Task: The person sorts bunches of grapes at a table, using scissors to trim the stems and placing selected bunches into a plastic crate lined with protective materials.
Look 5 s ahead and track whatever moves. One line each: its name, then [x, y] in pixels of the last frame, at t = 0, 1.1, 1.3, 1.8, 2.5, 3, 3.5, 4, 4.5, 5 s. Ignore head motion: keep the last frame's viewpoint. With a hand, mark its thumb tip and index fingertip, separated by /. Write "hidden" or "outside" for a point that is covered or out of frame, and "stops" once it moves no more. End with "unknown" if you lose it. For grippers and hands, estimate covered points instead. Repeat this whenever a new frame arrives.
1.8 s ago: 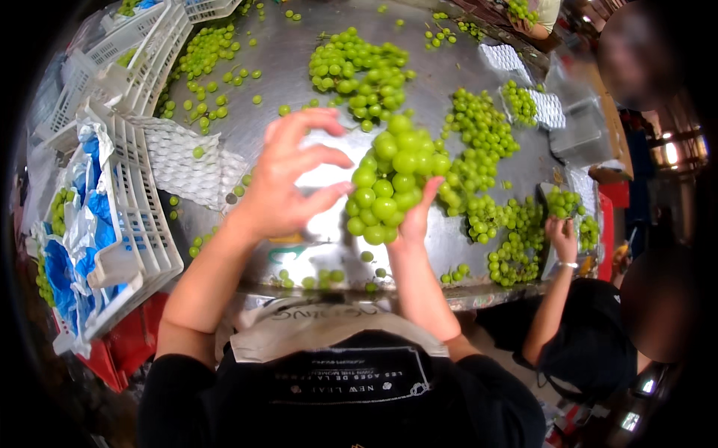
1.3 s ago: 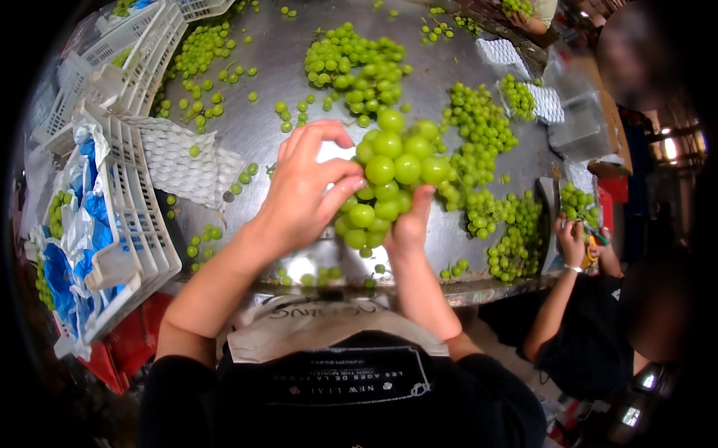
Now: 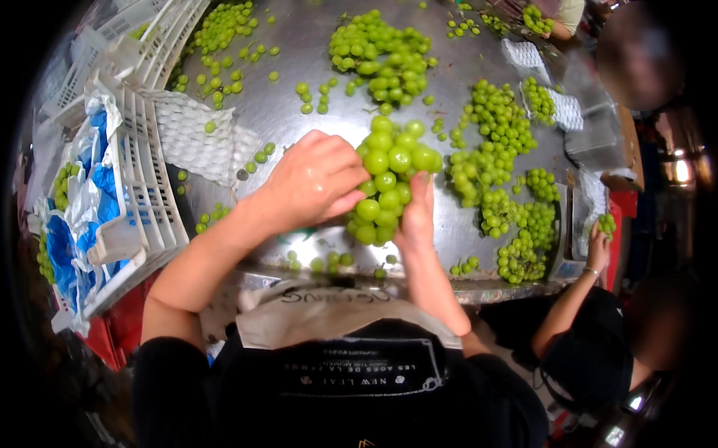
large green grape bunch: [390, 177] [403, 175] [408, 173] [431, 165] [437, 157] [422, 163] [423, 159] [412, 162] stops
left hand: [354, 193]/[360, 177] [328, 196]/[333, 184] [352, 176]/[354, 146] [403, 240]/[394, 143] [391, 209]/[398, 186] [378, 215]/[383, 198] [380, 218]/[364, 207] [374, 193]/[379, 174] [380, 192]/[392, 176] [381, 185]/[397, 162]
right hand: [423, 169]/[405, 147] [450, 182]/[425, 144] [463, 176]/[409, 141] [488, 208]/[466, 127] [503, 182]/[433, 121] [481, 181]/[418, 133] [464, 183]/[409, 132] [441, 191]/[408, 147] [445, 176]/[421, 142] [446, 180]/[405, 140]

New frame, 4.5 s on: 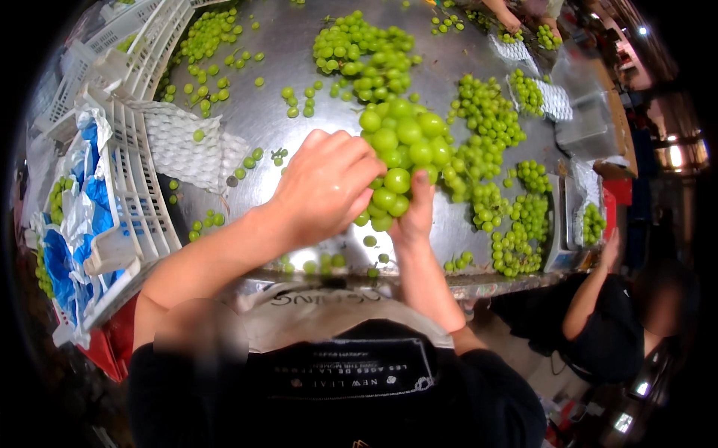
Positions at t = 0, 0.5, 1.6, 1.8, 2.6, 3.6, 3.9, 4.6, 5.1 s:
left hand: [364, 191]/[374, 174] [363, 184]/[377, 159] [343, 216]/[346, 191] [371, 181]/[363, 157] [371, 170]/[368, 155] [355, 194]/[356, 170] [340, 197]/[340, 168] [376, 160]/[384, 131] [304, 192]/[309, 175]
right hand: [429, 172]/[404, 139] [430, 175]/[389, 138] [429, 172]/[388, 140] [425, 179]/[396, 144] [432, 174]/[390, 143] [428, 179]/[392, 143] [468, 165]/[412, 125] [425, 161]/[394, 137] [444, 158]/[388, 135]

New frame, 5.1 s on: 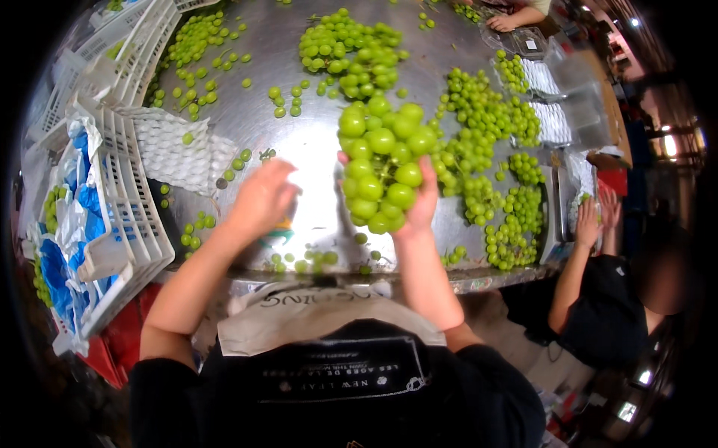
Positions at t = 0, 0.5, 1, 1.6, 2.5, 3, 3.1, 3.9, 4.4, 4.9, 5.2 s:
large green grape bunch: [384, 161] [389, 161] [404, 165] [389, 173] [383, 172] [380, 172] [382, 172] [375, 171] stops
yellow and green scissors: [279, 230] [286, 232] [261, 220] [306, 172] [297, 168] [297, 170] [299, 163] [282, 152] [288, 163] [280, 156] [281, 152]
left hand: [292, 191]/[296, 175] [279, 244]/[288, 222] [247, 234]/[259, 208] [273, 193]/[303, 151] [270, 192]/[306, 149] [269, 188]/[308, 149] [272, 177]/[303, 145] [256, 159]/[298, 133] [261, 172]/[293, 154] [247, 169]/[284, 141] [256, 159]/[292, 134]
right hand: [430, 151]/[373, 130] [442, 155]/[385, 124] [449, 164]/[394, 132] [428, 173]/[380, 144] unknown

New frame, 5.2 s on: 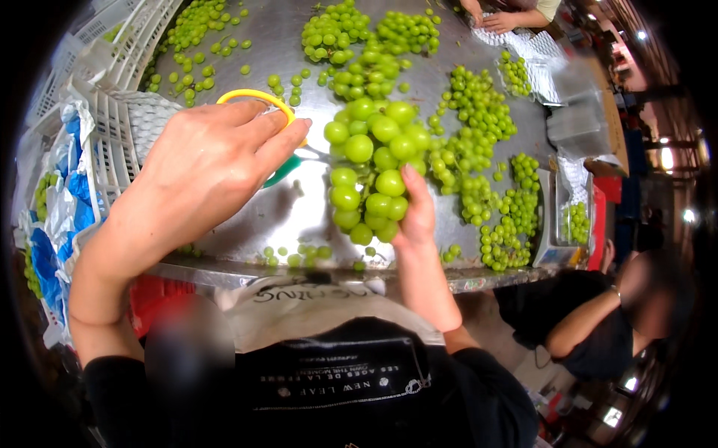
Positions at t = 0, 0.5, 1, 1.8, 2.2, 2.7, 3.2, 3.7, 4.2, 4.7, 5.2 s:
large green grape bunch: [375, 166] [375, 164] [377, 164] [397, 158] [401, 158] [397, 158] [424, 153] [429, 151] [422, 150] [421, 144] [366, 115]
yellow and green scissors: [289, 146] [284, 166] [293, 159] [293, 193] [292, 206] [284, 220] [258, 222] [270, 225] [281, 229] stops
left hand: [253, 150]/[294, 124] [242, 171]/[287, 136] [253, 163]/[296, 131] [248, 217]/[293, 163] [251, 234]/[279, 191] [251, 241]/[268, 231] [248, 234]/[256, 219] [360, 199]/[358, 177] [380, 198]/[381, 179] [358, 168]/[352, 144] [313, 100]/[362, 97]
right hand: [409, 162]/[372, 139] [415, 164]/[367, 136] [414, 165]/[371, 141] [437, 158]/[394, 131] [427, 171]/[402, 136] [407, 199]/[414, 150] [472, 164]/[427, 120] [481, 175]/[431, 113] [470, 156]/[425, 113] [466, 145]/[422, 108] [474, 181]/[462, 112]

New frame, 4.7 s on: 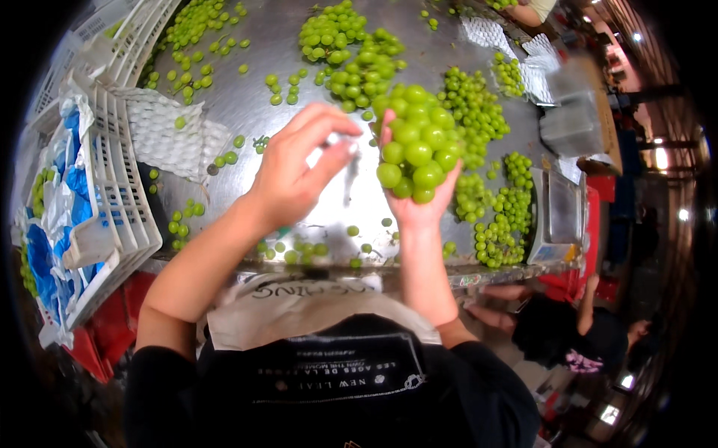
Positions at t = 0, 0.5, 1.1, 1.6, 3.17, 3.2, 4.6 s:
large green grape bunch: [417, 141] [366, 112] [380, 138] [398, 155] [373, 167] [373, 168] [388, 161]
left hand: [359, 161]/[353, 139] [315, 96]/[362, 95] [326, 109]/[375, 116] [358, 153]/[364, 127] [272, 142]/[278, 114] [265, 143]/[273, 111] [336, 158]/[331, 135]
right hand: [462, 142]/[419, 106] [471, 172]/[458, 110] [428, 159]/[375, 121] [449, 155]/[389, 122] [411, 159]/[370, 140] [411, 160]/[371, 140] [454, 168]/[387, 118]

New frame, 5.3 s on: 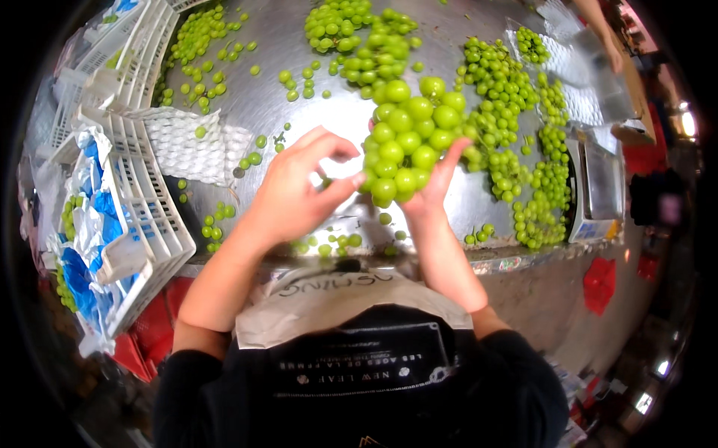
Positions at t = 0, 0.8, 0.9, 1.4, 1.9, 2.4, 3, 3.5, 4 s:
large green grape bunch: [412, 138] [409, 130] [416, 131] [546, 144] hidden hidden hidden hidden hidden
left hand: [363, 181]/[354, 159] [392, 192]/[400, 174] [390, 196]/[395, 171] [300, 173]/[301, 146] [268, 211]/[256, 184] [61, 224]/[58, 217] [94, 266]/[79, 248] [100, 226]/[103, 214] [93, 202]/[94, 197]
right hand: [473, 140]/[404, 108] [460, 131]/[408, 106] [470, 134]/[420, 104] [568, 140]/[550, 133] [544, 129]/[553, 130] [451, 144]/[461, 116] [348, 177]/[355, 142] [284, 163]/[294, 124] [290, 177]/[299, 143]

